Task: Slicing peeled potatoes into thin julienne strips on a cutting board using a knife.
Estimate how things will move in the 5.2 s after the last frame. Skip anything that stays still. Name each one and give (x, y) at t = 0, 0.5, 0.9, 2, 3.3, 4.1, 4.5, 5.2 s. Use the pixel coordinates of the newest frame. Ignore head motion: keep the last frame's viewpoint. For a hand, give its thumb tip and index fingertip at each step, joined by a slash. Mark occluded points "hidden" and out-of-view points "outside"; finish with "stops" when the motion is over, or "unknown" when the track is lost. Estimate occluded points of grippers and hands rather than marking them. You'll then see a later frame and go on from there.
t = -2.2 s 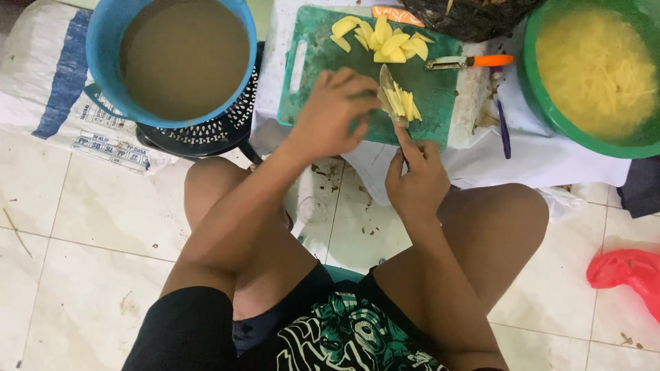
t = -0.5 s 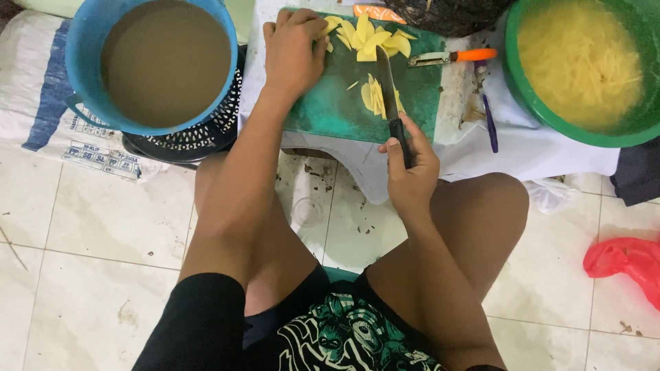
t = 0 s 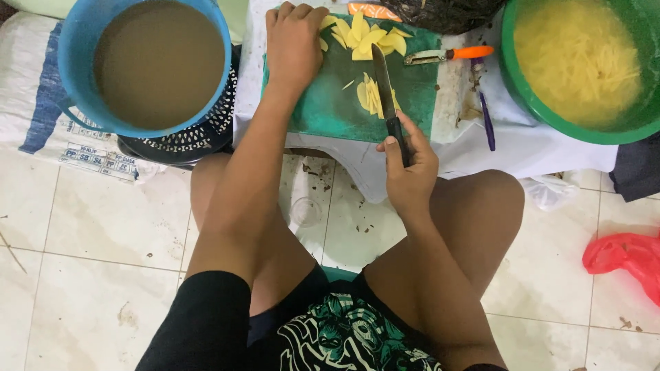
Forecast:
black-handled kitchen knife: (389, 106) (347, 131) (361, 116) (335, 121) (329, 111) (341, 120) (331, 116) (329, 113)
yellow potato slice: (322, 43) (299, 55) (313, 94) (322, 103) stops
left hand: (314, 28)/(325, 9) (293, 66)/(300, 37) (305, 103)/(319, 79) (313, 105)/(317, 106) stops
right hand: (390, 143)/(398, 113) (357, 162)/(355, 130) (365, 151)/(367, 118) (344, 156)/(340, 124) (339, 151)/(336, 117) (349, 156)/(347, 123) (341, 158)/(338, 125) (337, 155)/(336, 121)

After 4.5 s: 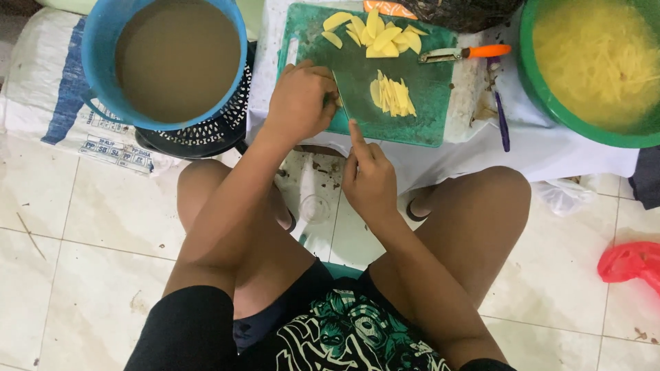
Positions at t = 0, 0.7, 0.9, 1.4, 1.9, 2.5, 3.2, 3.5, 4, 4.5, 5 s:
black-handled kitchen knife: (346, 113) (344, 110) (344, 107) (350, 101) (345, 112) (343, 110) (355, 102) (347, 112) (345, 112) (342, 105) (356, 107)
right hand: (355, 156)/(354, 122) (351, 153)/(351, 119) (351, 151)/(350, 115) (356, 141)/(358, 106) (351, 155)/(351, 120) (350, 153)/(349, 118) (359, 142)/(359, 107) (351, 153)/(354, 118) (349, 155)/(350, 118) (348, 146)/(348, 110) (360, 146)/(362, 111)

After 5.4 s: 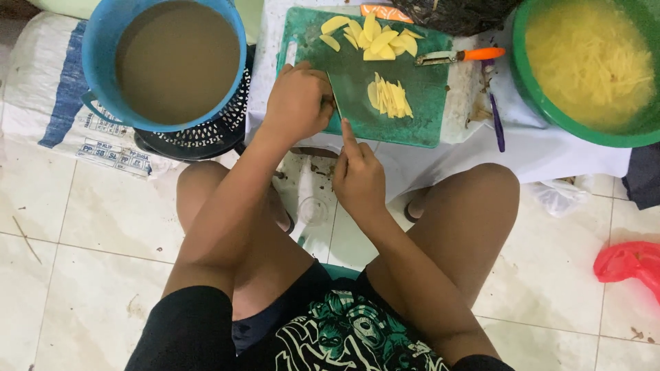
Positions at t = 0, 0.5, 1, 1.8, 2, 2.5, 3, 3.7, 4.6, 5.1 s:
black-handled kitchen knife: (340, 114) (338, 110) (350, 104) (342, 114) (341, 113) (337, 103) (348, 115) (342, 113) (350, 109) (340, 112)
right hand: (345, 155)/(346, 122) (345, 150)/(345, 115) (353, 142)/(355, 107) (347, 153)/(346, 120) (348, 152)/(347, 118) (344, 142)/(342, 108) (355, 149)/(353, 116) (350, 152)/(347, 118) (356, 143)/(355, 111) (348, 147)/(347, 115)

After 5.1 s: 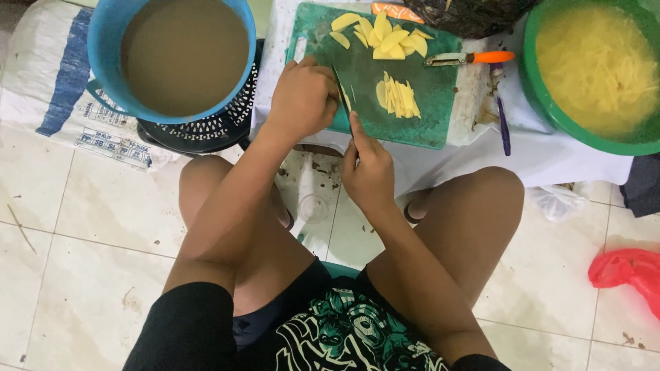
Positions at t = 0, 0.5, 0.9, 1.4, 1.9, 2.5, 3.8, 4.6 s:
black-handled kitchen knife: (348, 111) (347, 112) (346, 105) (352, 118) (398, 115) (411, 110) (392, 131) (412, 118)
pile of julienned potato strips: (398, 97) (398, 97) (398, 97) (398, 97) (403, 100) (412, 101) (409, 101) (403, 103)
left hand: (327, 101)/(329, 104) (325, 100)/(329, 102) (322, 103)/(332, 100) (306, 87)/(322, 80) (345, 107)/(363, 92) (387, 131)/(401, 113) (391, 141)/(407, 111) (335, 58)/(346, 44)
right hand: (354, 146)/(355, 114) (353, 149)/(353, 115) (352, 143)/(351, 109) (362, 154)/(359, 120) (399, 146)/(404, 117) (418, 140)/(418, 116) (398, 150)/(397, 131) (412, 151)/(420, 127)

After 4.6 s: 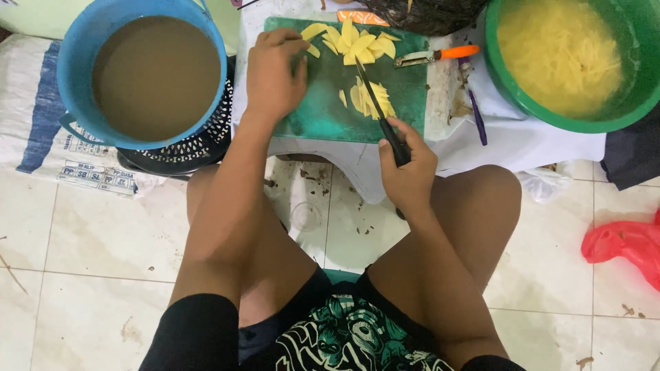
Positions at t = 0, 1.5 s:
black-handled kitchen knife: (379, 113) (360, 126)
yellow potato slice: (311, 49) (309, 90)
left hand: (300, 63)/(308, 48) (302, 96)/(303, 80)
right hand: (384, 146)/(388, 122) (368, 157)/(370, 135)

